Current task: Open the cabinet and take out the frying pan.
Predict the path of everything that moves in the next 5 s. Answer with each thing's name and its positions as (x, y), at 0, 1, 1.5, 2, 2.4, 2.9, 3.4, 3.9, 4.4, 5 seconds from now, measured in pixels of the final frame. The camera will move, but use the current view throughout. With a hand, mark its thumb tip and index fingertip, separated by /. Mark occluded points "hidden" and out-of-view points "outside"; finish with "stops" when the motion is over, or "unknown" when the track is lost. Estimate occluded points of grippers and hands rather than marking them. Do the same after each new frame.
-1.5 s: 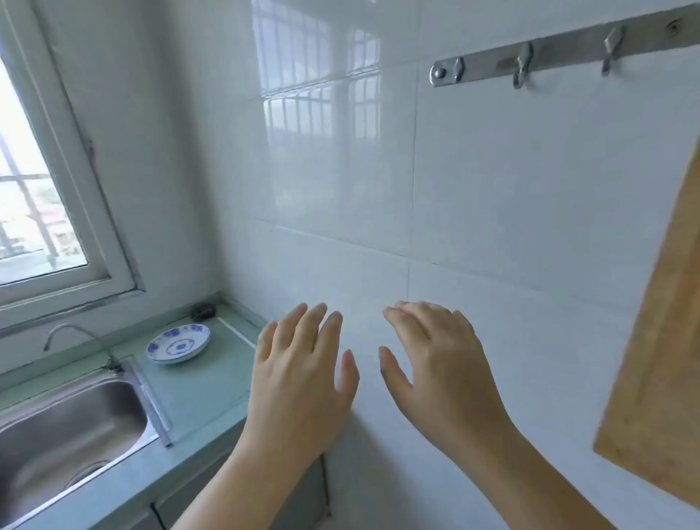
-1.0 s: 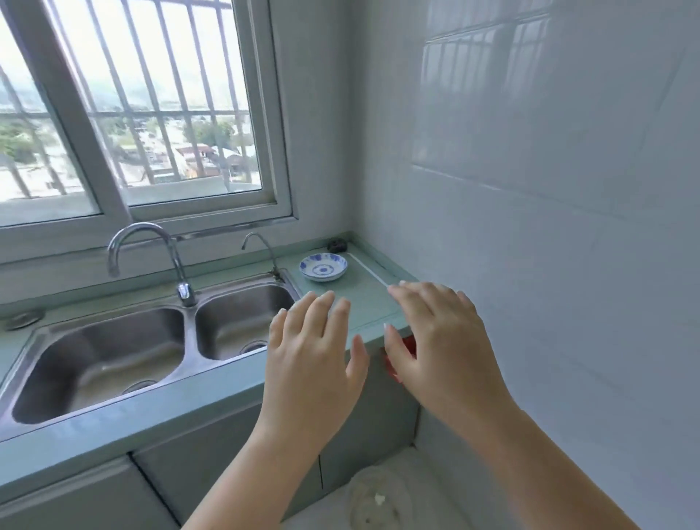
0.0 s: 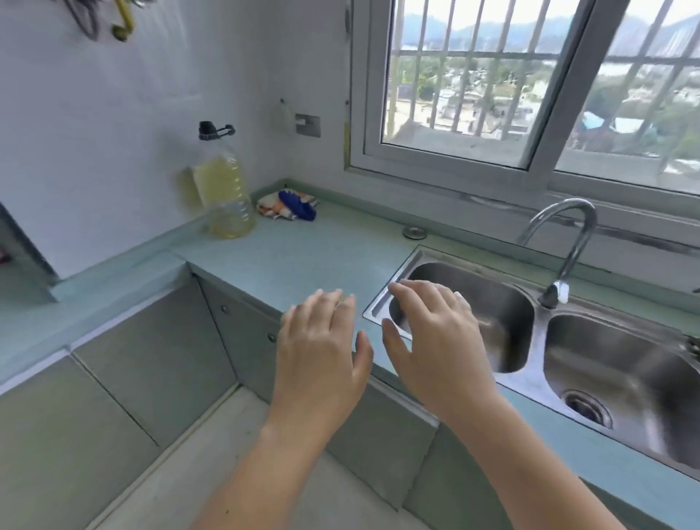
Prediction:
grey-green cabinet door: (63, 448) (63, 448) (63, 448) (63, 448) (63, 448) (63, 448) (19, 473) (36, 478) (32, 491) outside
left hand: (358, 330)/(345, 306) outside outside outside outside outside outside (8, 391)/outside (4, 415)/outside outside
right hand: (389, 317)/(392, 294) outside outside outside (9, 355)/outside outside (0, 363)/(1, 357) (3, 363)/(0, 355) outside/(3, 360) outside

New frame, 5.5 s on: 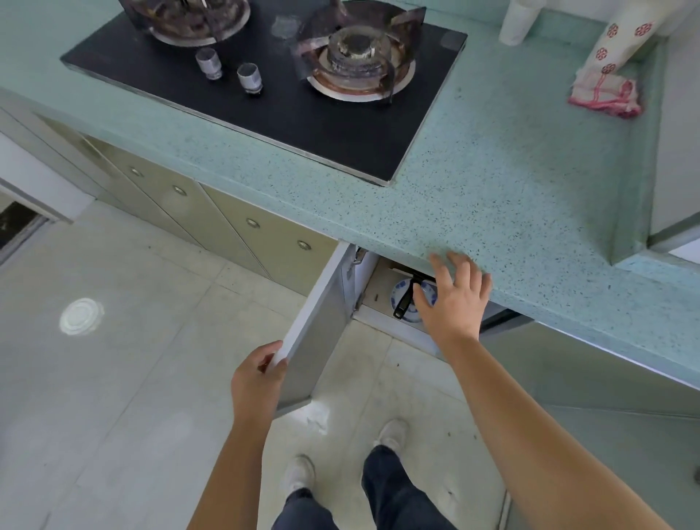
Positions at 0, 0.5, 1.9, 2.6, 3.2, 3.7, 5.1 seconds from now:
grey-green cabinet door: (317, 333) (305, 332) (300, 339) stops
black frying pan: (408, 294) (408, 294) (408, 294) (427, 264) (428, 266) (428, 267) (426, 281)
left hand: (282, 361)/(282, 342) (271, 349)/(266, 332) (386, 319)/(390, 312) (407, 307)/(406, 297) (410, 308)/(414, 300) (411, 311)/(413, 304) (411, 344)/(415, 341)
right hand: (418, 290)/(434, 264) (422, 284)/(435, 261) (410, 312)/(415, 303) (407, 291)/(410, 292) (405, 286)/(402, 290) (406, 290)/(406, 294) (406, 319)/(405, 322)

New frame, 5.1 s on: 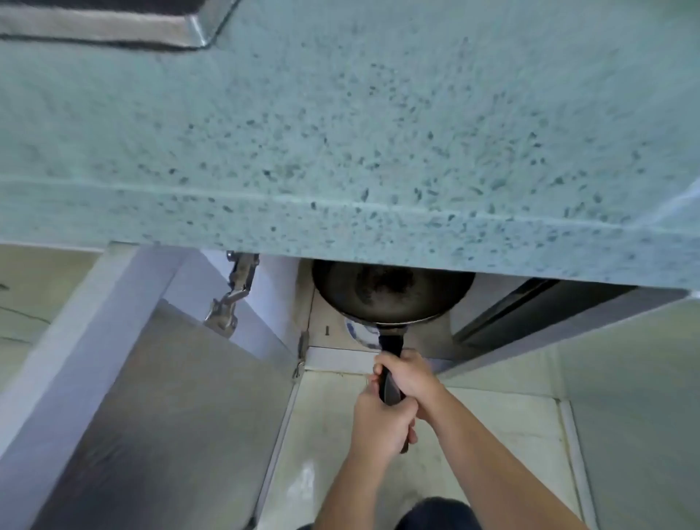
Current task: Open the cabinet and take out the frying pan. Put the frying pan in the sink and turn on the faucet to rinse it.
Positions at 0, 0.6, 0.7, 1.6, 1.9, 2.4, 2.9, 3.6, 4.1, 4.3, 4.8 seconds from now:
black frying pan: (392, 286) (397, 349) (393, 380) hidden hidden hidden hidden hidden hidden hidden hidden
left hand: (402, 408)/(406, 401) outside outside unknown
right hand: (377, 362)/(378, 371) (378, 523)/outside outside unknown

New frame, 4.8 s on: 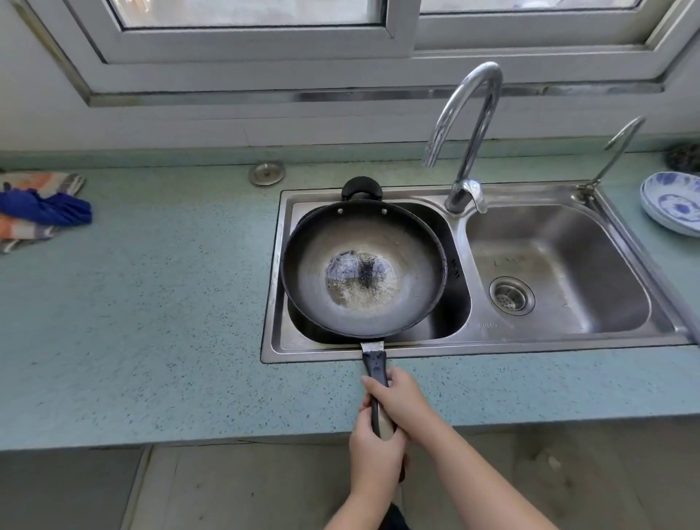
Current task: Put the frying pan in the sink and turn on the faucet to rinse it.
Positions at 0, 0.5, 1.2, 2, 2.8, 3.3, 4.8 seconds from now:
black frying pan: (364, 269) (361, 271) (363, 271) (363, 271) (363, 271) (363, 271) (384, 272)
left hand: (406, 423)/(390, 398) (390, 411)/(368, 387) (451, 320)/(442, 301) (455, 305)/(444, 295) (414, 336)/(405, 322) (384, 395)/(372, 369) (419, 416)/(418, 409)
right hand: (363, 376)/(372, 385) (386, 400)/(389, 398) (504, 262)/(501, 259) (482, 203)/(487, 202) (451, 297)/(450, 291) (397, 372)/(399, 366) (381, 392)/(390, 392)

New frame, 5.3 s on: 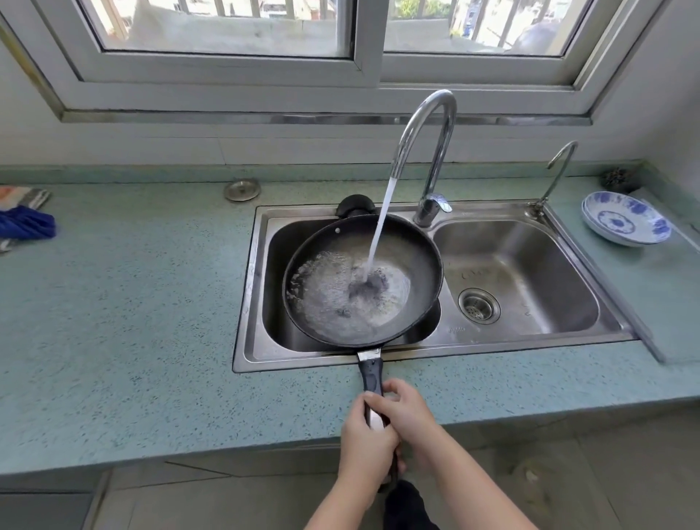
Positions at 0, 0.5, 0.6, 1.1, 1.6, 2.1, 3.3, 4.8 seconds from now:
black frying pan: (362, 282) (346, 280) (343, 276) (355, 283) (366, 279) (357, 284) (330, 275) (349, 278)
left hand: (402, 417)/(398, 402) (375, 418)/(367, 391) (371, 415)/(345, 378) (381, 422)/(380, 402) (384, 419)/(389, 398) (395, 423)/(393, 395) (331, 431)/(322, 408) (351, 443)/(325, 409)
right hand: (363, 394)/(369, 392) (348, 394)/(339, 401) (349, 392)/(344, 405) (349, 393)/(348, 403) (353, 391)/(365, 402) (362, 392)/(358, 402) (303, 382)/(307, 389) (313, 390)/(322, 393)

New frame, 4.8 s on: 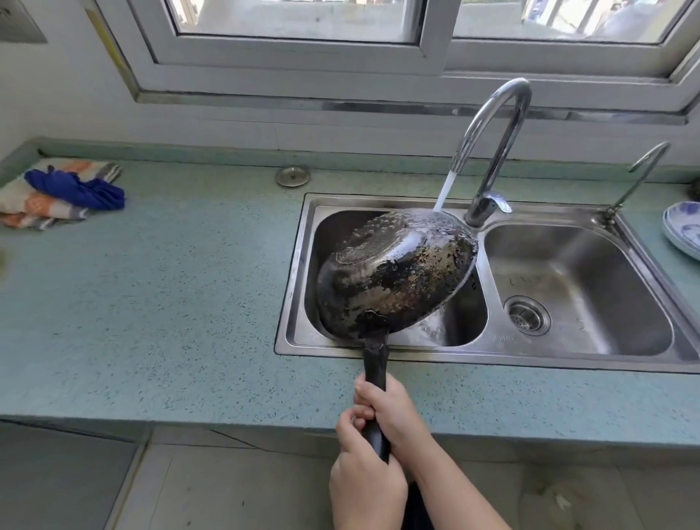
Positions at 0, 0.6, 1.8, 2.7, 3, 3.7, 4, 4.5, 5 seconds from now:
black frying pan: (396, 273) (402, 269) (387, 233) (398, 230) (400, 234) (407, 230) stops
left hand: (388, 441)/(365, 403) (394, 445)/(366, 409) (377, 410)/(345, 375) (404, 407)/(401, 394) (416, 408)/(414, 397) (429, 399)/(430, 387) (428, 396)/(429, 387) (432, 381)/(429, 378) (429, 391)/(429, 383)
right hand: (353, 382)/(362, 386) (356, 380)/(366, 381) (345, 350)/(354, 351) (370, 334)/(373, 336) (382, 342)/(389, 343) (396, 334)/(404, 335) (395, 334)/(403, 334) (401, 329)/(414, 329) (395, 331)/(403, 329)

